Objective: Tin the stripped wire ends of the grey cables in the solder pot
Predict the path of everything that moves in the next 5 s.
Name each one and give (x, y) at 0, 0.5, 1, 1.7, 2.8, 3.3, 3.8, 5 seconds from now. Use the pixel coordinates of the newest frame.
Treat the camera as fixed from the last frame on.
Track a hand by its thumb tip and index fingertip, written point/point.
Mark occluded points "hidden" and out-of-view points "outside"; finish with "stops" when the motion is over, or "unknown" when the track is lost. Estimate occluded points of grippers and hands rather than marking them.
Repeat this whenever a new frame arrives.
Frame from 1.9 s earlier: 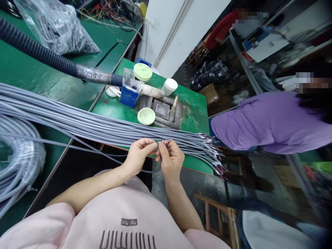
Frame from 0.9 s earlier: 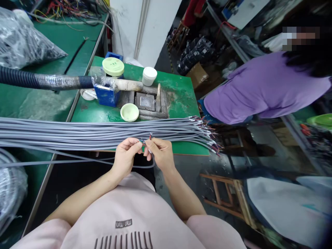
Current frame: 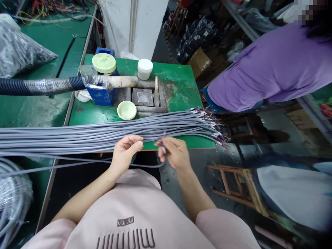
grey cable with stripped ends: (154, 166) (154, 174) stops
grey cable with stripped ends: hidden hidden (171, 141) (159, 159) (151, 151) (161, 161) (146, 156) (158, 144)
left hand: (141, 142)/(141, 141) (146, 148)/(147, 142) (151, 149)/(148, 151) (154, 145)/(149, 152) (141, 135)/(140, 135) (148, 142)/(145, 144) (142, 135)/(141, 138) (129, 138)/(132, 136)
right hand: (165, 140)/(159, 148) (169, 168)/(167, 168) (201, 134)/(187, 130) (161, 169)/(157, 166) (150, 151)/(145, 150) (152, 147)/(146, 138) (147, 136)/(142, 135) (139, 101)/(138, 103)

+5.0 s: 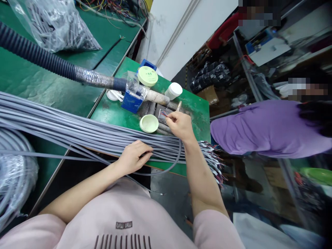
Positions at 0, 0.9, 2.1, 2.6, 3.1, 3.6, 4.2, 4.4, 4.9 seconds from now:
grey cable with stripped ends: (172, 166) (172, 164) (174, 191) (172, 200) (168, 201) (199, 206) (179, 174) (178, 172) (189, 151)
left hand: (152, 154)/(155, 152) (152, 153)/(155, 151) (162, 156)/(163, 155) (167, 170)/(167, 166) (164, 171)/(162, 171) (161, 166)/(163, 156) (154, 192)/(163, 184) (153, 189)/(163, 181) (156, 176)/(164, 169)
right hand: (166, 119)/(164, 120) (171, 118)/(170, 118) (166, 160)/(163, 155) (168, 173)/(166, 159) (168, 161)/(167, 163) (177, 150)/(174, 141) (160, 118)/(157, 119) (158, 117)/(155, 119) (183, 104)/(181, 107)

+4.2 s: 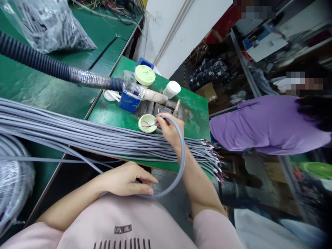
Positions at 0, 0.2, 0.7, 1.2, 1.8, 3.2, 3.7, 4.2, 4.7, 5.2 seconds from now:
grey cable with stripped ends: (179, 176) (178, 174) (188, 152) (181, 145) (179, 195) (181, 220) (190, 222) (178, 201) (168, 183) (168, 183)
grey cable with stripped ends: hidden hidden hidden hidden hidden hidden hidden (205, 189) (205, 196) (197, 193)
left hand: (154, 194)/(163, 186) (153, 191)/(163, 183) (156, 177)/(164, 170) (156, 170)/(162, 162) (163, 159)/(164, 153) (167, 171)/(159, 178) (169, 176)/(169, 172) (175, 183)/(174, 181) (169, 178)/(180, 165) (168, 179)/(172, 163)
right hand: (158, 117)/(155, 119) (157, 117)/(154, 119) (182, 103)/(180, 106) (175, 103)/(174, 106) (169, 174)/(169, 170) (169, 200)/(173, 198) (193, 205)/(190, 196) (190, 185)/(184, 175) (228, 201)/(216, 193) (218, 197)/(208, 191)

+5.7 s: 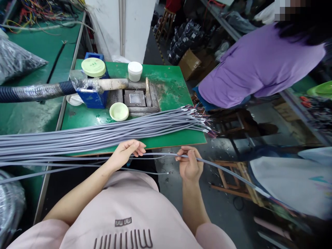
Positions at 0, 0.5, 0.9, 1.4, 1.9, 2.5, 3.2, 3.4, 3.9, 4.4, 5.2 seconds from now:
grey cable with stripped ends: (175, 155) (172, 151) (180, 147) (179, 146) (176, 149) (149, 146) (144, 165) (144, 169) (141, 169) (145, 165) (129, 148)
left hand: (140, 143)/(145, 146) (138, 150)/(143, 150) (141, 150)/(144, 148) (140, 151)/(143, 149) (140, 152)/(143, 149) (140, 140)/(143, 130) (140, 149)/(143, 151) (147, 156)/(145, 160) (142, 151)/(141, 152) (139, 153)/(139, 155) (121, 125)/(122, 130)
right hand: (190, 150)/(183, 149) (187, 145)/(179, 144) (176, 152)/(179, 142) (176, 149)/(177, 142) (182, 143)/(175, 146) (152, 154)/(147, 153) (147, 157)/(146, 160) (140, 146)/(139, 146) (135, 144)/(133, 148) (135, 145)/(136, 150) (123, 122)/(123, 125)

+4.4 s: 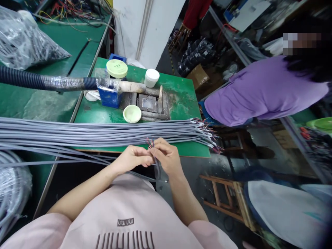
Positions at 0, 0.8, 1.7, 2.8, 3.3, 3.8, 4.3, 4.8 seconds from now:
grey cable with stripped ends: (158, 170) (145, 151) (158, 146) (167, 146) (161, 140) (158, 161) (157, 169) (151, 168)
left hand: (153, 158)/(151, 160) (140, 128)/(139, 132) (135, 137)/(135, 138) (131, 134)/(131, 135) (137, 135)/(136, 130) (150, 136)/(147, 137) (155, 150)/(156, 152) (154, 153)/(154, 154)
right hand: (150, 149)/(149, 154) (143, 125)/(142, 128) (136, 109)/(137, 113) (153, 102)/(154, 105) (151, 113)/(153, 118) (154, 141)/(153, 138) (157, 149)/(156, 142) (153, 141)/(152, 145)

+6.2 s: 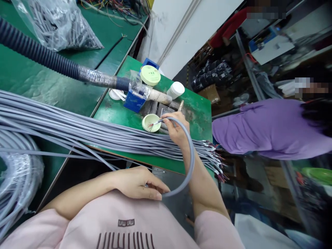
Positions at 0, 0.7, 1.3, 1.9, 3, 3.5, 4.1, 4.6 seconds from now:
grey cable with stripped ends: (189, 173) (204, 152) (194, 144) (179, 196) (159, 198) (161, 192) (180, 163) (168, 158)
left hand: (162, 200)/(177, 197) (167, 181)/(177, 171) (167, 172)/(177, 161) (168, 149)/(165, 164) (161, 163)/(154, 162) (159, 165)/(157, 166) (152, 152)/(154, 146) (150, 150)/(153, 146)
right hand: (165, 119)/(161, 119) (192, 105)/(187, 106) (184, 105)/(180, 106) (171, 171)/(164, 168) (155, 179)/(149, 185) (161, 171)/(154, 169) (176, 129)/(175, 136) (154, 121)/(156, 128)

